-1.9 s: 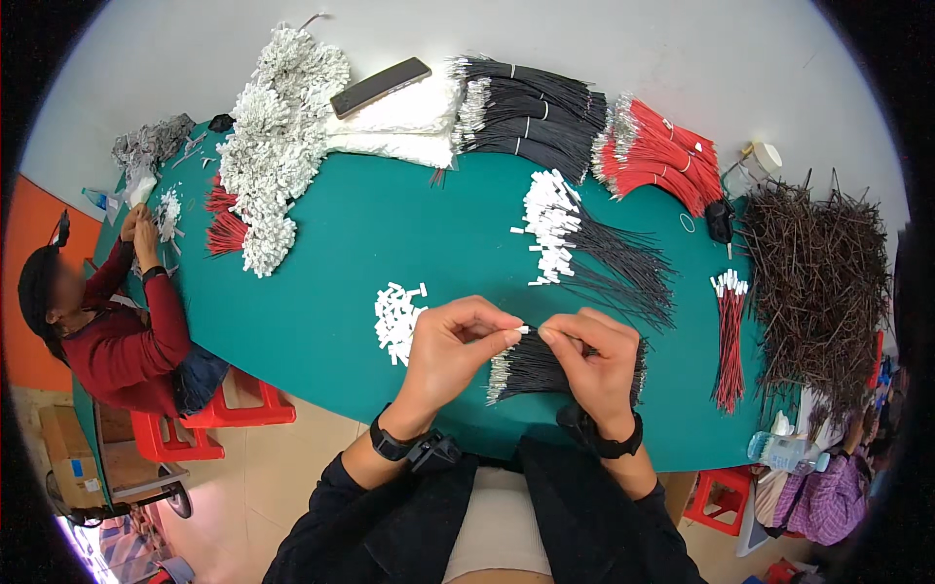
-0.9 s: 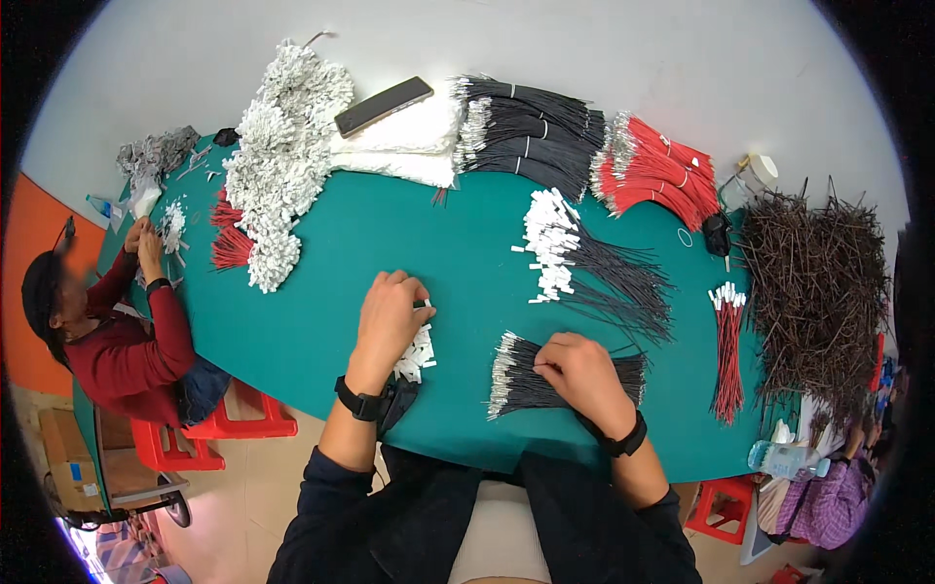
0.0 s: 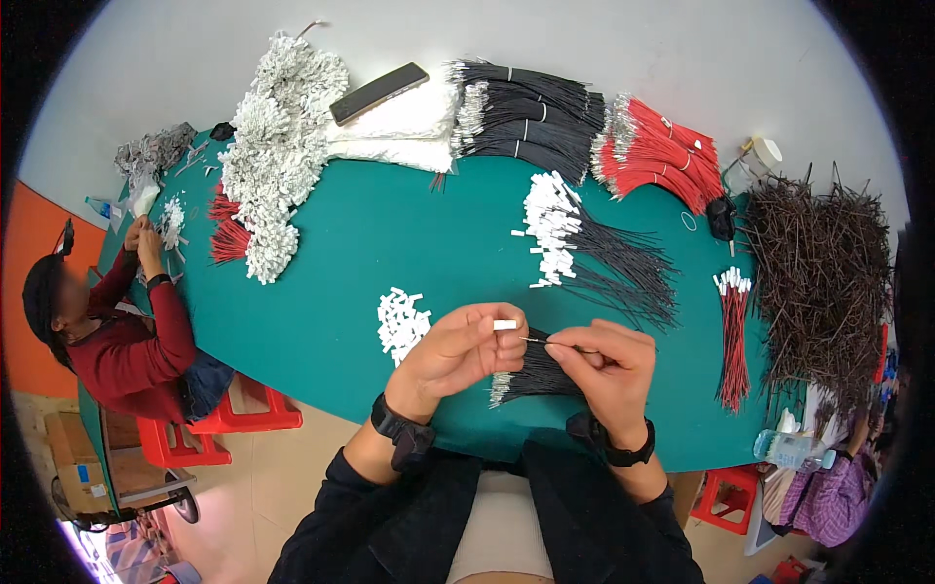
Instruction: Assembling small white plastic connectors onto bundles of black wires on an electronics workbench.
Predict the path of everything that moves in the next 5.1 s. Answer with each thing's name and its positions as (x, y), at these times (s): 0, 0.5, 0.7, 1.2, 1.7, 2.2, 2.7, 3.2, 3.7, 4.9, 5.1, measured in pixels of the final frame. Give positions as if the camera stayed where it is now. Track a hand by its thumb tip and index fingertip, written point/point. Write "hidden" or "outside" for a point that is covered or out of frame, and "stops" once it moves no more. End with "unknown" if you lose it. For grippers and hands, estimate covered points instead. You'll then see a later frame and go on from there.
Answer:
small white plastic connector: (504, 324) (517, 321) (514, 323) (517, 331) (518, 330) (525, 336) hidden hidden hidden hidden hidden
thin black wire: (573, 347) (566, 336) (565, 335) (543, 335) (543, 335) (541, 336) hidden hidden hidden hidden hidden
small white plastic connector: hidden hidden hidden hidden hidden hidden hidden hidden (498, 316) (510, 331) (510, 331)
thin black wire: hidden hidden hidden hidden hidden hidden hidden hidden (565, 337) (549, 340) (544, 340)
left hand: (485, 314)/(521, 326) (508, 332)/(519, 313) (509, 328)/(513, 314) (510, 336)/(512, 321) (513, 337)/(513, 322) (520, 342)/(520, 333) (487, 307)/(484, 294) (419, 298)/(416, 289) (492, 322)/(500, 306) (508, 340)/(511, 324) (507, 340)/(508, 323)
right hand: (551, 347)/(556, 335) (559, 336)/(564, 327) (558, 336)/(562, 326) (551, 342)/(556, 333) (551, 342)/(555, 333) (549, 339)/(553, 332) (575, 292)/(580, 282) (547, 350)/(553, 345) stops

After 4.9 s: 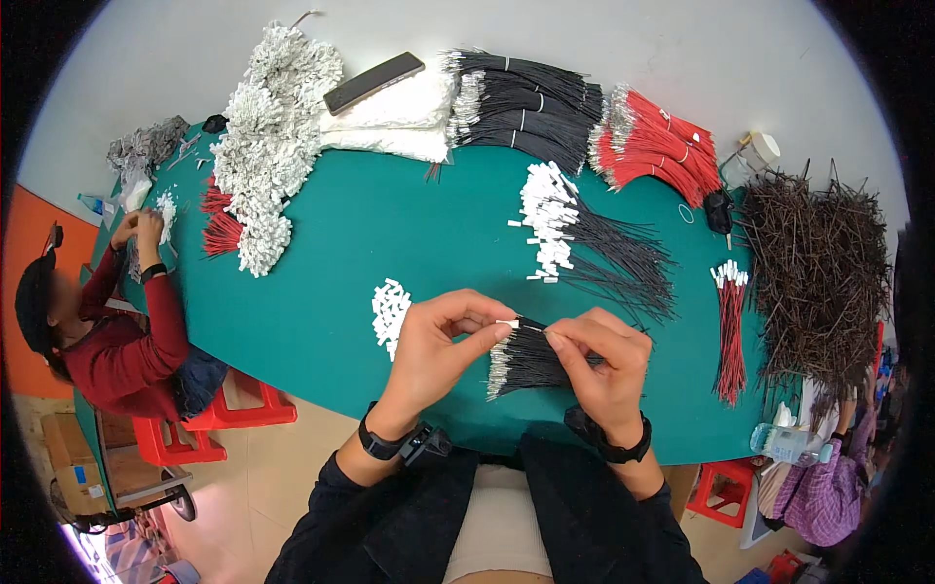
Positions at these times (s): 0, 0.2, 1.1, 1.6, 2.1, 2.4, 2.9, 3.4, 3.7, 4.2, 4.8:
thin black wire: (548, 331) (543, 332) (529, 331) hidden hidden hidden hidden hidden hidden hidden hidden
small white plastic connector: hidden hidden hidden hidden (459, 294) (487, 307) (507, 309) (510, 315) (513, 319) (516, 328) (536, 287)
thin black wire: hidden hidden hidden hidden (543, 333) (564, 334) (557, 327) (543, 323) (537, 325) (531, 329) (556, 287)
left hand: (506, 331)/(509, 315) (505, 332)/(506, 314) (508, 335)/(510, 325) (421, 304)/(418, 299) (458, 294)/(463, 284) (484, 306)/(489, 295) (494, 305)/(496, 297) unknown
right hand: (552, 335)/(554, 329) (550, 336)/(552, 330) (538, 336)/(540, 328) (538, 345)/(544, 336) (536, 333)/(539, 335) (540, 330)/(539, 324) (550, 324)/(553, 320) (551, 328)/(552, 317) (546, 330)/(548, 320) (541, 335)/(540, 326) (567, 294)/(568, 282)

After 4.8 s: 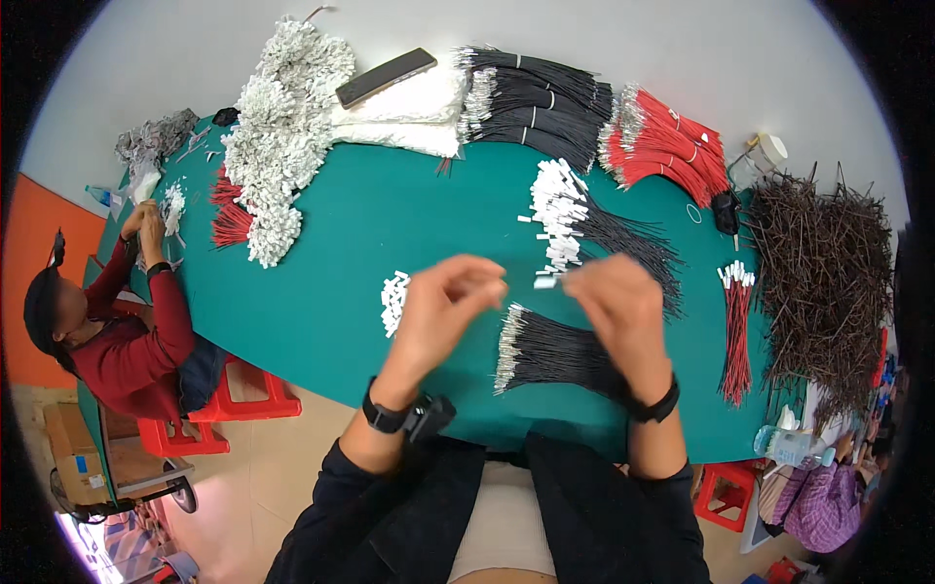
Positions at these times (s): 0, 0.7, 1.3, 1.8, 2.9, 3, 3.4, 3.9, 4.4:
pile of loose white connectors: (396, 302) (396, 302) (414, 329) (416, 337) (446, 285) (445, 285) (442, 273) stops
left hand: (498, 290)/(497, 285) (427, 306)/(423, 299) (429, 311)/(426, 303) (430, 308)/(428, 301) (445, 320)/(441, 304) (449, 323)/(446, 306) (495, 318)/(501, 306) (506, 302)/(510, 286) (508, 302)/(511, 289)
right hand: (575, 289)/(576, 277) (549, 341)/(554, 335) (555, 336)/(560, 332) (556, 332)/(562, 329) (565, 331)/(571, 328) (564, 331)/(571, 328) (564, 322)/(568, 316) (563, 320)/(567, 311) (562, 319)/(567, 309)

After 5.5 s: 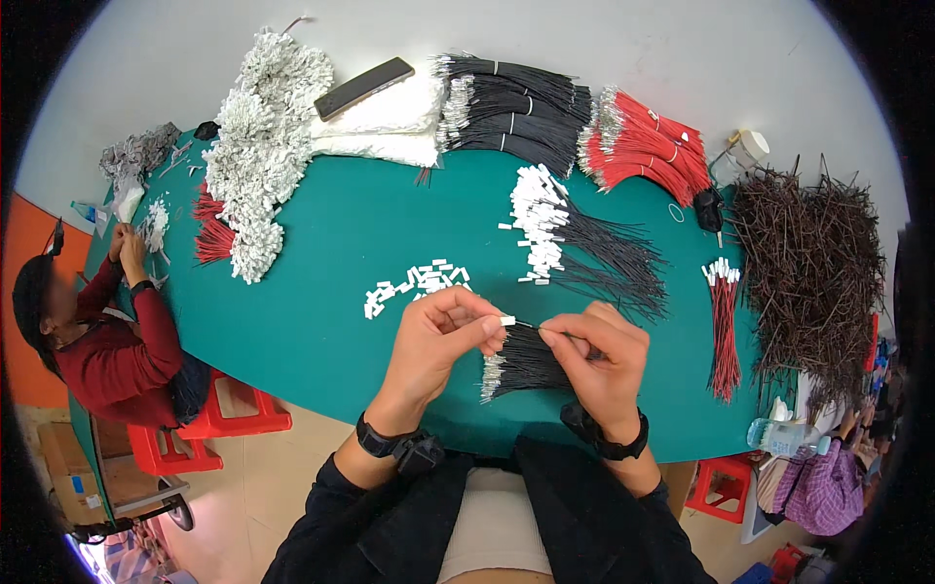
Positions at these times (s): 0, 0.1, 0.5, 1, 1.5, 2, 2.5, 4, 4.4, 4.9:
small white plastic connector: (507, 320) (508, 321) (509, 330) (517, 337) (514, 340) hidden hidden hidden hidden hidden
thin black wire: (544, 330) (541, 330) (530, 333) (532, 335) (526, 340) hidden hidden hidden hidden hidden
small white plastic connector: hidden hidden hidden hidden hidden hidden (478, 285) (501, 314) stops
left hand: (493, 317)/(494, 314) (494, 318)/(494, 315) (499, 332)/(495, 325) (506, 339)/(501, 335) (505, 338)/(501, 335) (466, 283)/(460, 265) (479, 277)/(484, 281) (495, 319)/(496, 303) stops
right hand: (545, 333)/(551, 325) (544, 335)/(549, 325) (537, 336)/(540, 327) (537, 336)/(539, 328) (533, 340)/(536, 331) (539, 331)/(544, 316) (528, 347)/(531, 343) (549, 324)/(553, 320) stops

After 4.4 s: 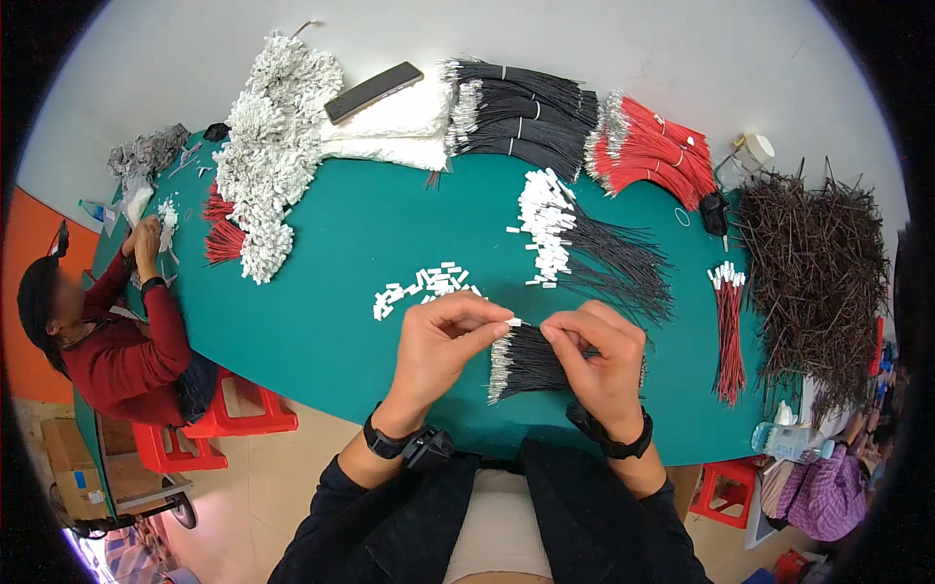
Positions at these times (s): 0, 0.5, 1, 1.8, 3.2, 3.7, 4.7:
thin black wire: (545, 327) (550, 328) (541, 330) (531, 328) (530, 330) (527, 337) hidden
left hand: (504, 329)/(506, 313) (501, 326)/(501, 311) (502, 326)/(500, 312) (502, 335)/(503, 323) (506, 338)/(507, 326) (506, 341)/(507, 329) (482, 333)/(477, 316)
right hand: (547, 328)/(553, 325) (552, 329)/(557, 324) (549, 333)/(551, 327) (542, 328)/(541, 324) (538, 331)/(539, 326) (535, 336)/(534, 330) (535, 361)/(540, 357)

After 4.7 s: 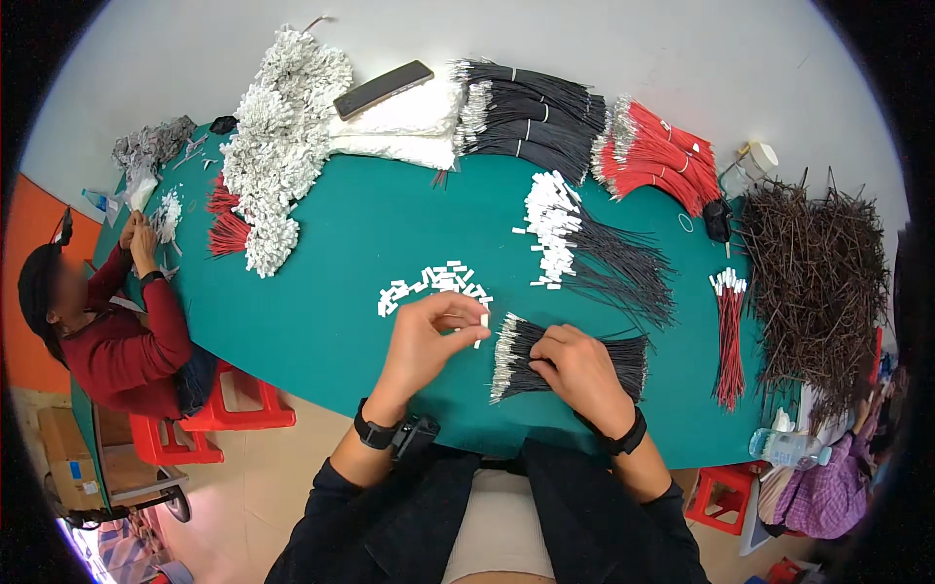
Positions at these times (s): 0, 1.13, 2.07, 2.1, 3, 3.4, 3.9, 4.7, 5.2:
small white plastic connector: (484, 320) (514, 295) (531, 317) (531, 317) (529, 329) (531, 331) (539, 290) hidden hidden
thin black wire: hidden (559, 344) (570, 325) (570, 324) (546, 331) (544, 332) (556, 291) hidden hidden
left hand: (485, 333)/(480, 315) (500, 290)/(505, 289) (517, 315)/(520, 311) (517, 316)/(520, 312) (520, 327)/(517, 324) (523, 333)/(520, 329) (505, 311)/(504, 302) (472, 349)/(479, 333) (475, 350)/(480, 332)
right hand: (537, 362)/(541, 358) (565, 338)/(565, 334) (573, 330)/(578, 324) (573, 330)/(578, 324) (557, 336)/(559, 328) (553, 336)/(557, 330) (564, 298)/(566, 290) (535, 363)/(539, 359) (542, 350)/(546, 344)

